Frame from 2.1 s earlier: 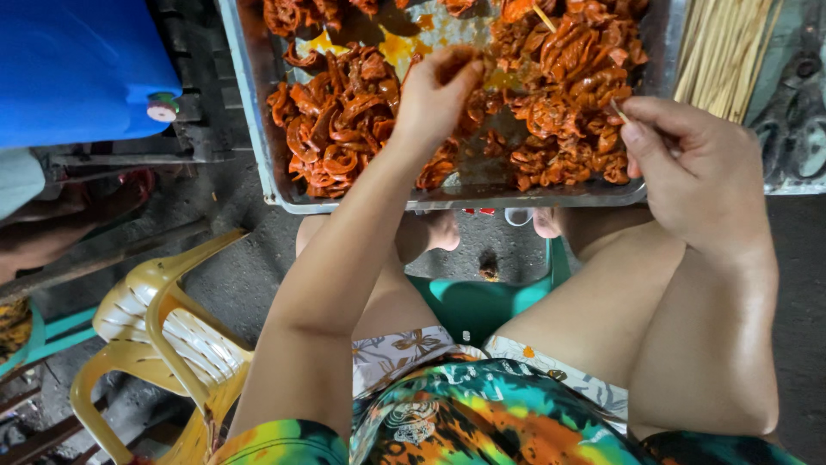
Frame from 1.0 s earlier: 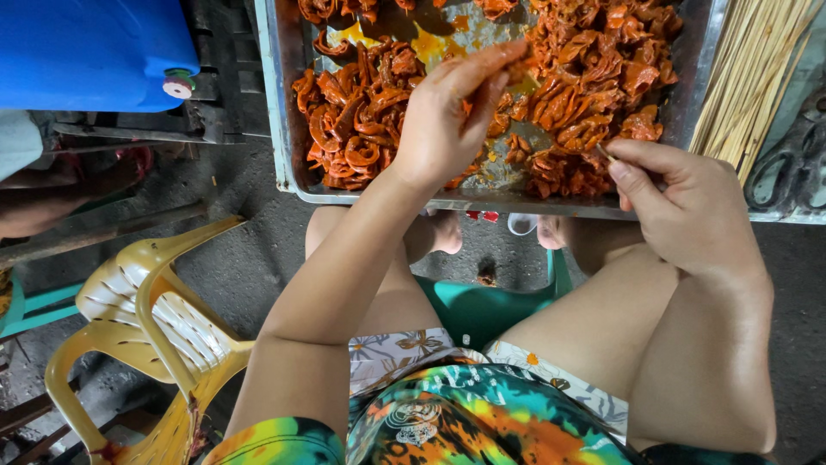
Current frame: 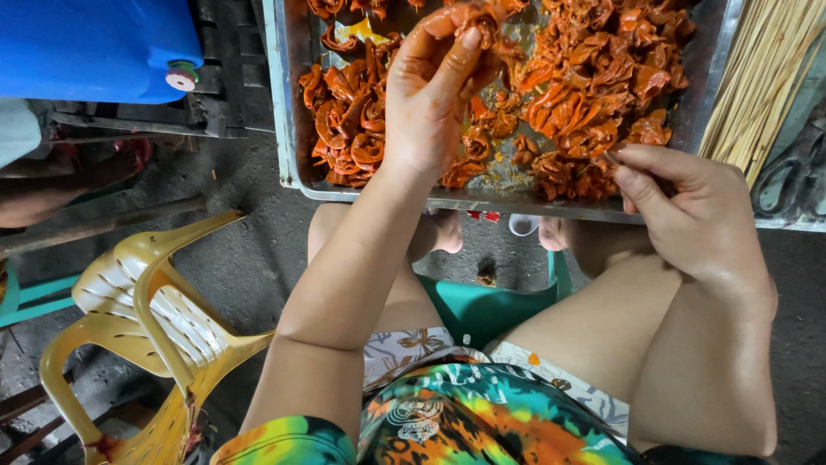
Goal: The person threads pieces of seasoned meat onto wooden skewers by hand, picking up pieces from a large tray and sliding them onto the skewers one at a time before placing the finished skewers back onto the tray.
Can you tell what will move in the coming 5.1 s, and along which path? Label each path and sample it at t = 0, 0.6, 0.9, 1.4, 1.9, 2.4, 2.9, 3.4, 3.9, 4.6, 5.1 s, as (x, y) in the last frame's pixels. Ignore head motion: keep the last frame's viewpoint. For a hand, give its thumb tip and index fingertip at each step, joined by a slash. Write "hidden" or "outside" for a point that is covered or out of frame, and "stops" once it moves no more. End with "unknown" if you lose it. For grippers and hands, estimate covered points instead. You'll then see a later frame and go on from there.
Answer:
wooden skewer loaded with meat: (565, 106) (571, 104) (576, 96) (572, 97) (571, 99) (571, 96) (569, 85) (562, 85) (566, 80) (583, 37) hidden
long strip of seasoned meat: (490, 31) (520, 42) (518, 34) (501, 17) (514, 31) (521, 39) (525, 24) (517, 33) (532, 21) outside hidden
left hand: (465, 37)/(466, 27) (502, 72)/(514, 36) (469, 59)/(452, 17) (481, 30)/(482, 19) (488, 28)/(490, 11) (501, 58)/(517, 5) (568, 95)/(538, 16) (554, 70)/(537, 24) (585, 109)/(574, 64) (436, 155)/(417, 106) (467, 160)/(446, 107)
right hand: (623, 174)/(621, 154) (618, 167)/(617, 148) (625, 167)/(622, 146) (624, 164)/(622, 146) (624, 164)/(625, 146) (619, 163)/(620, 144) (617, 157)/(608, 137) (610, 158)/(600, 138) (610, 152)/(603, 147) (632, 113)/(633, 97) unknown

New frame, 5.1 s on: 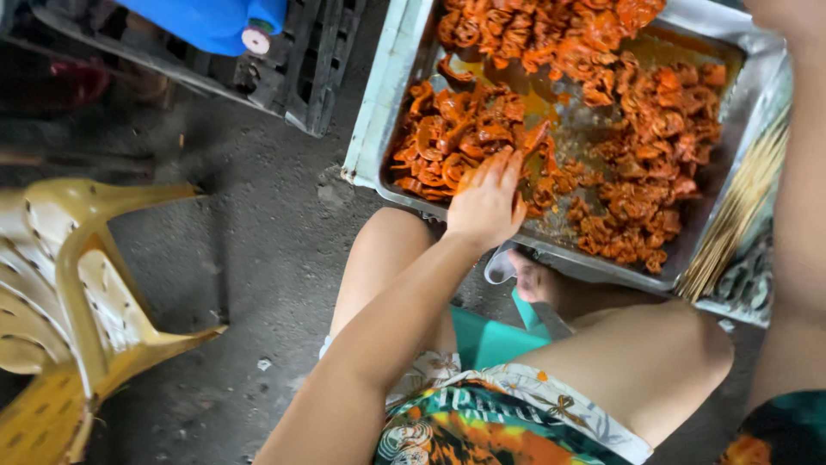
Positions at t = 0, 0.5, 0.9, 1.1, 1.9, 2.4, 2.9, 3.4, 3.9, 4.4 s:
thin wooden skewer: hidden hidden hidden hidden (770, 174) (773, 176) (771, 170) (767, 162) (713, 160) (641, 178)
small strip of seasoned meat: hidden hidden hidden hidden hidden hidden hidden hidden (516, 101) (496, 107)
left hand: (519, 200)/(513, 152) (517, 204)/(512, 157) (516, 202)/(510, 157) (512, 199)/(507, 156) (575, 109)/(643, 61) (633, 104)/(650, 77) (653, 81)/(630, 45) (593, 84)/(593, 67) (520, 137)/(512, 125) (499, 122)/(495, 111)

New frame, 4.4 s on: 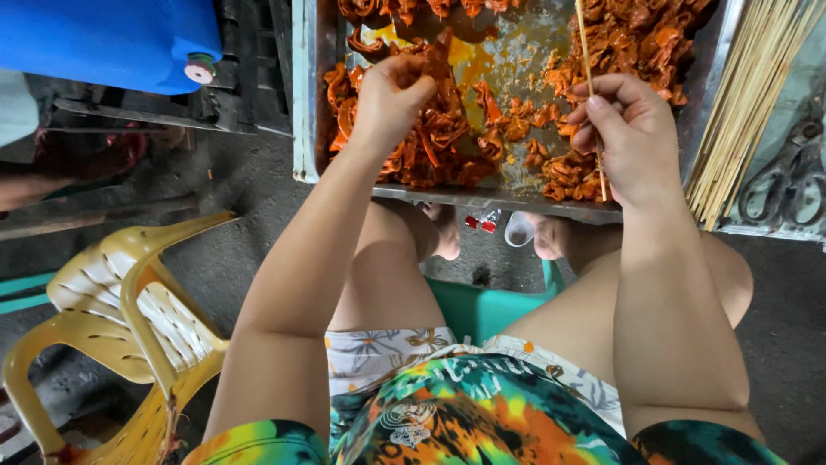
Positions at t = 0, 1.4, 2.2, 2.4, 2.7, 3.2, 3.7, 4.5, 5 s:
thin wooden skewer: (591, 97) (515, 131) (518, 124) (520, 124) (532, 122) (598, 94) (584, 119) (556, 135) (590, 110)
small strip of seasoned meat: (426, 65) (444, 100) (454, 78) (468, 83) (506, 97) (559, 72) (549, 99) (527, 112) (567, 85)
small piece of seasoned meat: hidden hidden hidden hidden hidden (502, 109) (489, 90) (501, 93) (558, 75)
left hand: (430, 79)/(429, 69) (437, 92)/(441, 78) (450, 91)/(453, 70) (459, 90)/(462, 63) (498, 106)/(509, 75) (501, 137)/(503, 116) (475, 92)/(487, 71) (486, 86)/(489, 74) (515, 100)/(510, 49)
right hand: (593, 98)/(583, 93) (542, 152)/(533, 136) (548, 146)/(540, 131) (548, 147)/(541, 130) (555, 142)/(549, 125) (628, 128)/(622, 110) (612, 148)/(603, 130) (585, 157)/(576, 140) (619, 144)/(612, 126)

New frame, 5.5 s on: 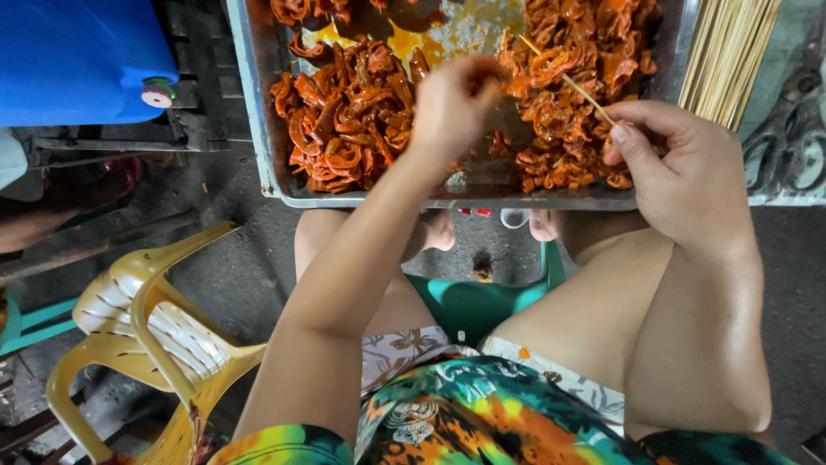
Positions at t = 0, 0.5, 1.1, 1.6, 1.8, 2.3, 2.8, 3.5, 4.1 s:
thin wooden skewer: (583, 94) (556, 112) (548, 112) (542, 116) (541, 115) (533, 115) (536, 118) (536, 101) (528, 115)
small strip of seasoned meat: (552, 70) (526, 94) (513, 94) (508, 96) (506, 96) (498, 95) (500, 96) (507, 79) (498, 89)
small piece of seasoned meat: (547, 59) (517, 84) (505, 85) (500, 87) (498, 88) hidden hidden hidden hidden
curled strip of seasoned meat: (490, 80) (471, 68) (463, 71) (454, 67) (456, 69) (464, 80) (478, 80) (486, 68) (474, 68)
left hand: (491, 88)/(497, 74) (461, 74)/(480, 56) (450, 84)/(460, 52) (429, 59)/(444, 37) (430, 64)/(442, 43) (441, 68)/(457, 45) (462, 72)/(474, 52) (461, 75)/(459, 44) (455, 74)/(435, 32)
right hand: (619, 128)/(612, 112) (590, 139)/(579, 122) (584, 141)/(573, 121) (578, 143)/(566, 124) (579, 142)/(568, 122) (567, 142)/(557, 125) (568, 143)/(558, 126) (569, 135)/(562, 115) (561, 143)/(551, 123)

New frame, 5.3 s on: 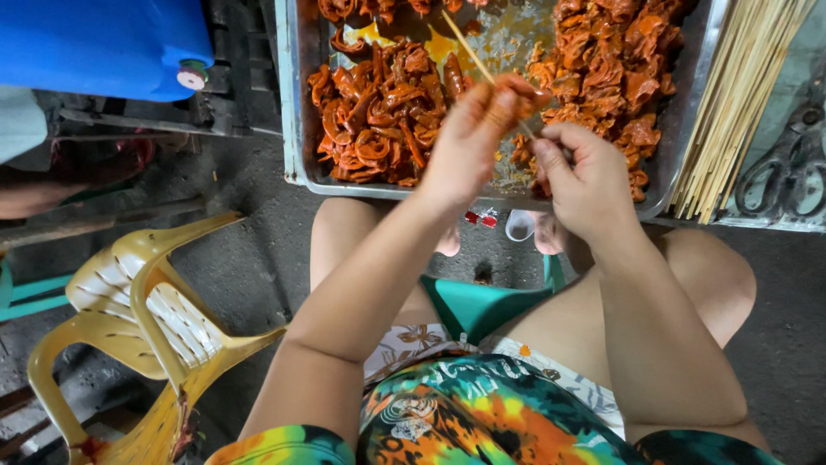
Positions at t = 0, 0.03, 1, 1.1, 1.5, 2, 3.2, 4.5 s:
thin wooden skewer: (507, 101) (509, 101) (570, 78) (572, 75) (572, 76) (570, 77) (511, 127) (599, 90)
curled strip of seasoned meat: (516, 96) (520, 98) (559, 75) (562, 72) (565, 76) (562, 77) (526, 137) (607, 105)
thin strip of seasoned meat: hidden hidden hidden hidden hidden (447, 129) (428, 83) (542, 40)
left hand: (514, 86)/(534, 79) (514, 92)/(532, 80) (495, 127)/(510, 100) (496, 125)/(507, 101) (462, 173)/(467, 146) (444, 140)/(458, 132) (433, 95)/(437, 78) (500, 119)/(496, 101)
right hand: (536, 148)/(530, 148) (539, 146)/(534, 146) (590, 116)/(583, 123) (592, 114)/(585, 121) (592, 116)/(585, 121) (590, 117)/(586, 124) (566, 161)/(557, 141) (643, 138)/(636, 123)

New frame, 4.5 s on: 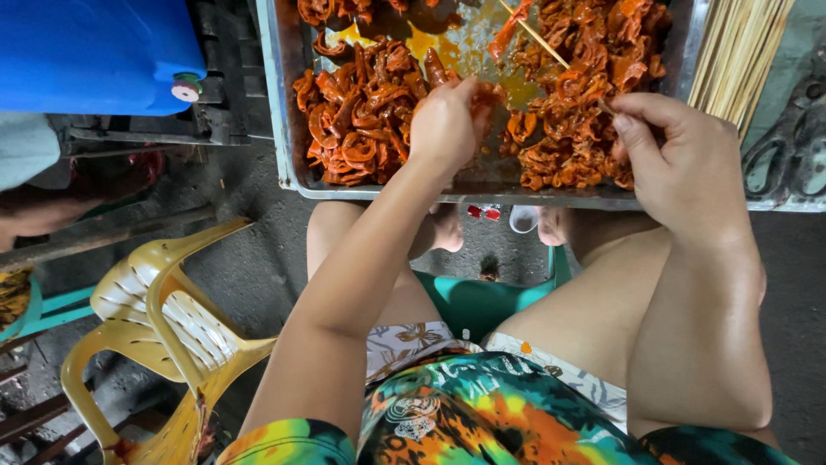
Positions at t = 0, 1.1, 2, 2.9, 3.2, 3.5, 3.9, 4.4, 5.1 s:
thin wooden skewer: (574, 72) (554, 96) (519, 126) (513, 128) (509, 127) (513, 126) (509, 126) (508, 117) (518, 109)
curled strip of seasoned meat: (583, 88) (564, 110) (538, 134) (525, 137) (521, 137) (526, 136) (521, 136) (517, 127) (526, 123)
thin strip of seasoned meat: (511, 26) (488, 61) (453, 108) (459, 108) (455, 104) (454, 97) (455, 96) (457, 87) (472, 71)
folded piece of seasoned meat: (483, 96) (441, 99) (424, 86) (440, 91) (433, 90) (419, 74) (435, 78) (439, 75) (439, 56)
left hand: (483, 110)/(478, 92) (424, 103)/(426, 92) (409, 84)/(403, 69) (435, 108)/(450, 66) (422, 90)/(410, 43) (408, 79)/(400, 57) (426, 83)/(433, 60) (405, 75)/(416, 75) (421, 75)/(407, 72)
right hand: (622, 119)/(616, 104) (608, 140)/(599, 123) (584, 159)/(573, 140) (571, 163)/(561, 144) (563, 160)/(554, 142) (569, 163)/(558, 143) (561, 165)/(551, 144) (559, 155)/(548, 138) (567, 156)/(556, 143)

